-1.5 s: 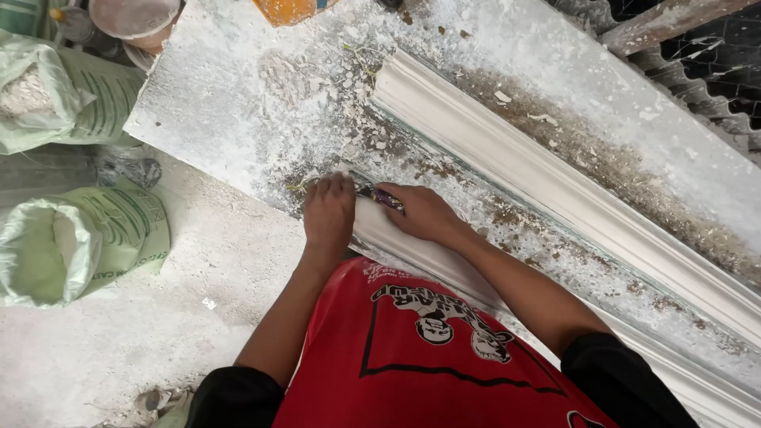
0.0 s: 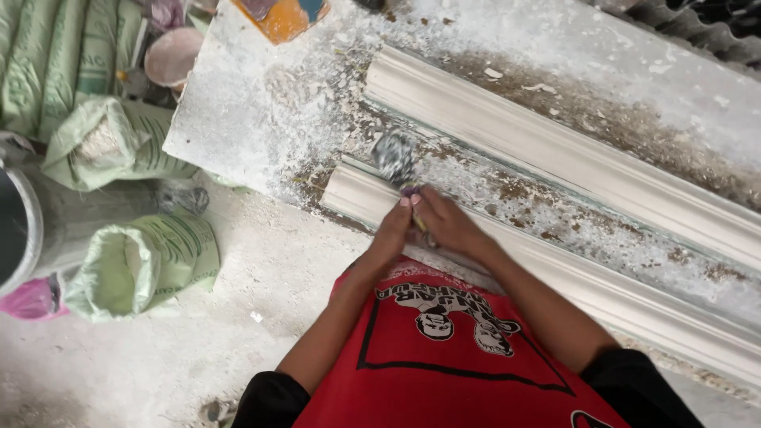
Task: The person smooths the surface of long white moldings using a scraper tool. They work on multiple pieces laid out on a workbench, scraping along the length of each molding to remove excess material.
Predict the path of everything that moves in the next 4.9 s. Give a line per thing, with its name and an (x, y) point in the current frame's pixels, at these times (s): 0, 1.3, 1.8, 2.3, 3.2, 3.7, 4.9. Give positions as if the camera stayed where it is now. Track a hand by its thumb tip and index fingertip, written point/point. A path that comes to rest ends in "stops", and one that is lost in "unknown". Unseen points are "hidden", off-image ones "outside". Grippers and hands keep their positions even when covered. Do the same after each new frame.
metal scraper with dark patterned handle: (404, 181) (369, 152) (376, 153) (417, 171) (453, 181) (557, 227) (698, 297)
left hand: (404, 200)/(424, 205) (338, 138)/(364, 136) (340, 133)/(368, 133) (389, 154)/(412, 155) (424, 168)/(442, 165) (538, 215)/(547, 210) (680, 285)/(685, 281)
right hand: (418, 197)/(414, 204) (529, 249)/(590, 269) (525, 249)/(583, 273) (525, 248)/(581, 269) (522, 243)/(579, 262) (530, 249)/(586, 265) (644, 314)/(701, 325)

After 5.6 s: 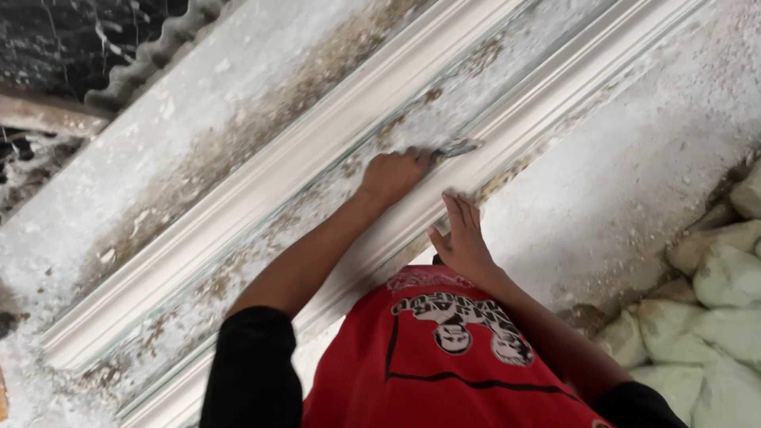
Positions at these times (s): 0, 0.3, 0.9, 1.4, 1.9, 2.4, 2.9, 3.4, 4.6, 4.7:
metal scraper with dark patterned handle: (442, 152) (490, 115) (547, 77) (528, 104) (482, 139) (547, 99) (582, 76) outside outside outside
left hand: (426, 167)/(422, 158) (473, 124)/(466, 119) (516, 97)/(520, 81) (501, 121)/(508, 103) (455, 155)/(470, 135) (519, 118)/(529, 101) (551, 94)/(562, 77) (655, 13)/outside outside outside
right hand: (430, 231)/(449, 194) (522, 175)/(537, 147) (550, 135)/(568, 102) (658, 54)/(670, 26) (664, 46)/(699, 8) (674, 57)/(702, 11) (682, 65)/(704, 20) (731, 34)/(730, 8) outside outside

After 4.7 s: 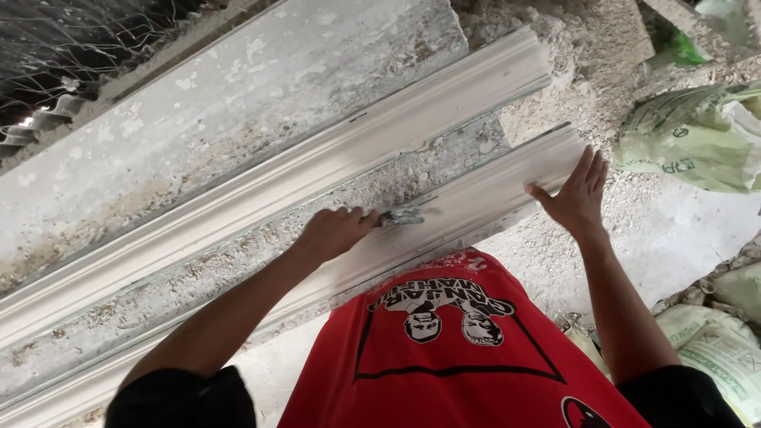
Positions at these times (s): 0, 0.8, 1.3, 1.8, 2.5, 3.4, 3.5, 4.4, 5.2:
metal scraper with dark patterned handle: (390, 219) (447, 183) (466, 178) (482, 171) (540, 136) (440, 149) (439, 150) (249, 396) outside
left hand: (352, 226)/(376, 209) (425, 191)/(430, 181) (443, 188)/(450, 175) (457, 176)/(463, 163) (524, 148)/(512, 143) (425, 159)/(434, 162) (424, 175)/(431, 157) (269, 413)/(254, 402) outside
right hand: (527, 191)/(592, 150) (502, 194)/(563, 157) (506, 193)/(567, 155) (509, 193)/(569, 154) (506, 190)/(565, 153) (507, 177)/(567, 139) (509, 175)/(570, 137) (311, 277)/(309, 270) outside

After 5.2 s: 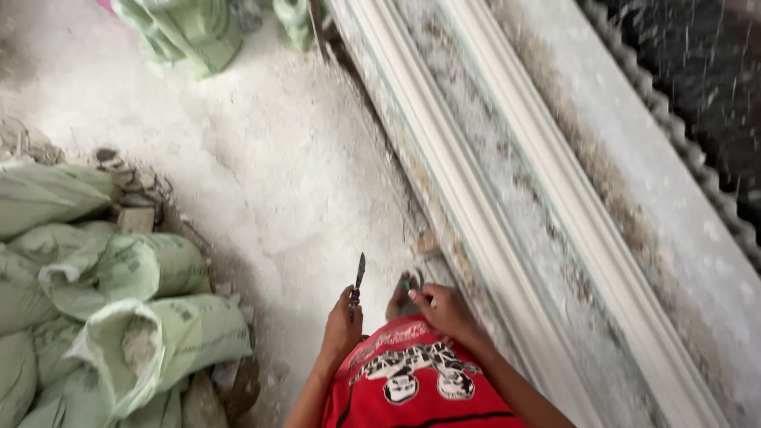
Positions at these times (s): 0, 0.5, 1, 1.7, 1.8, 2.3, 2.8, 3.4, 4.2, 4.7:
metal scraper with dark patterned handle: (358, 283) (344, 117) outside outside outside outside outside outside outside outside
left hand: (358, 307)/(351, 287) (345, 136)/(339, 119) (337, 4)/outside outside outside outside outside outside outside outside
right hand: (415, 295)/(419, 297) (412, 89)/(412, 86) (379, 6)/outside (367, 8)/outside (368, 8)/outside (370, 1)/outside (369, 4)/outside (370, 1)/outside stops

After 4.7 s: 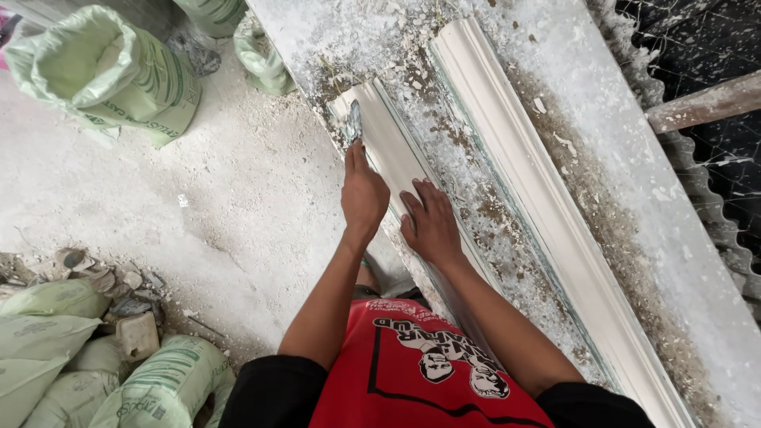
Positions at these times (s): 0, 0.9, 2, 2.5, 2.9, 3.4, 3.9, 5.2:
metal scraper with dark patterned handle: (354, 133) (348, 127) (381, 198) (371, 158) (358, 144) (355, 258) (323, 288) (255, 30)
left hand: (369, 172)/(355, 142) (358, 164)/(348, 135) (393, 241)/(379, 208) (387, 202)/(371, 171) (365, 184)/(353, 155) (360, 262)/(339, 238) (334, 318)/(316, 291) (245, 35)/(261, 28)
right hand: (406, 219)/(406, 194) (405, 221)/(404, 197) (408, 219)/(408, 197) (407, 220)/(407, 196) (406, 224)/(405, 201) (409, 229)/(409, 206) (409, 234)/(412, 212) (408, 282)/(431, 267)

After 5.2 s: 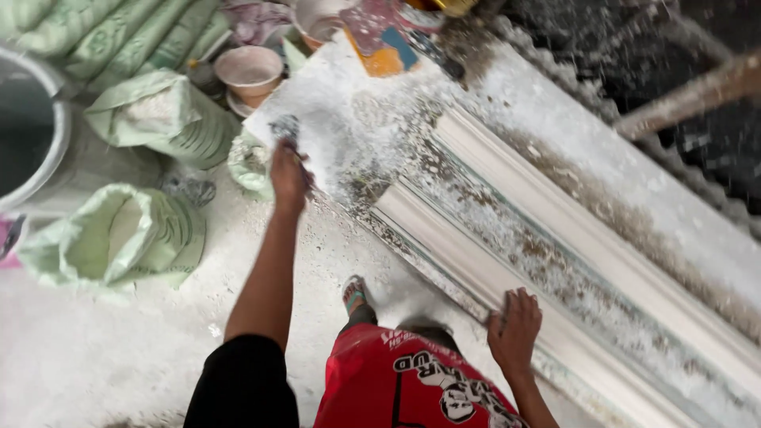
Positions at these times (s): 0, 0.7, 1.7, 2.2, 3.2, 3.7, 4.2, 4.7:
metal scraper with dark patterned handle: (288, 143) (295, 121) (394, 221) (404, 228) (438, 252) (453, 265) (479, 286) (509, 312)
left hand: (282, 150)/(290, 139) (286, 125)/(294, 125) (367, 220)/(378, 222) (375, 226)/(386, 227) (409, 251)/(422, 253) (426, 264)/(437, 265) (437, 302)/(457, 287) (488, 313)/(495, 312)
right hand: (494, 312)/(510, 291) (502, 401)/(524, 403) (497, 322)/(545, 348) (498, 322)/(545, 347) (499, 321)/(550, 346) (500, 320)/(551, 345) (501, 319)/(552, 345) (505, 325)/(555, 348)

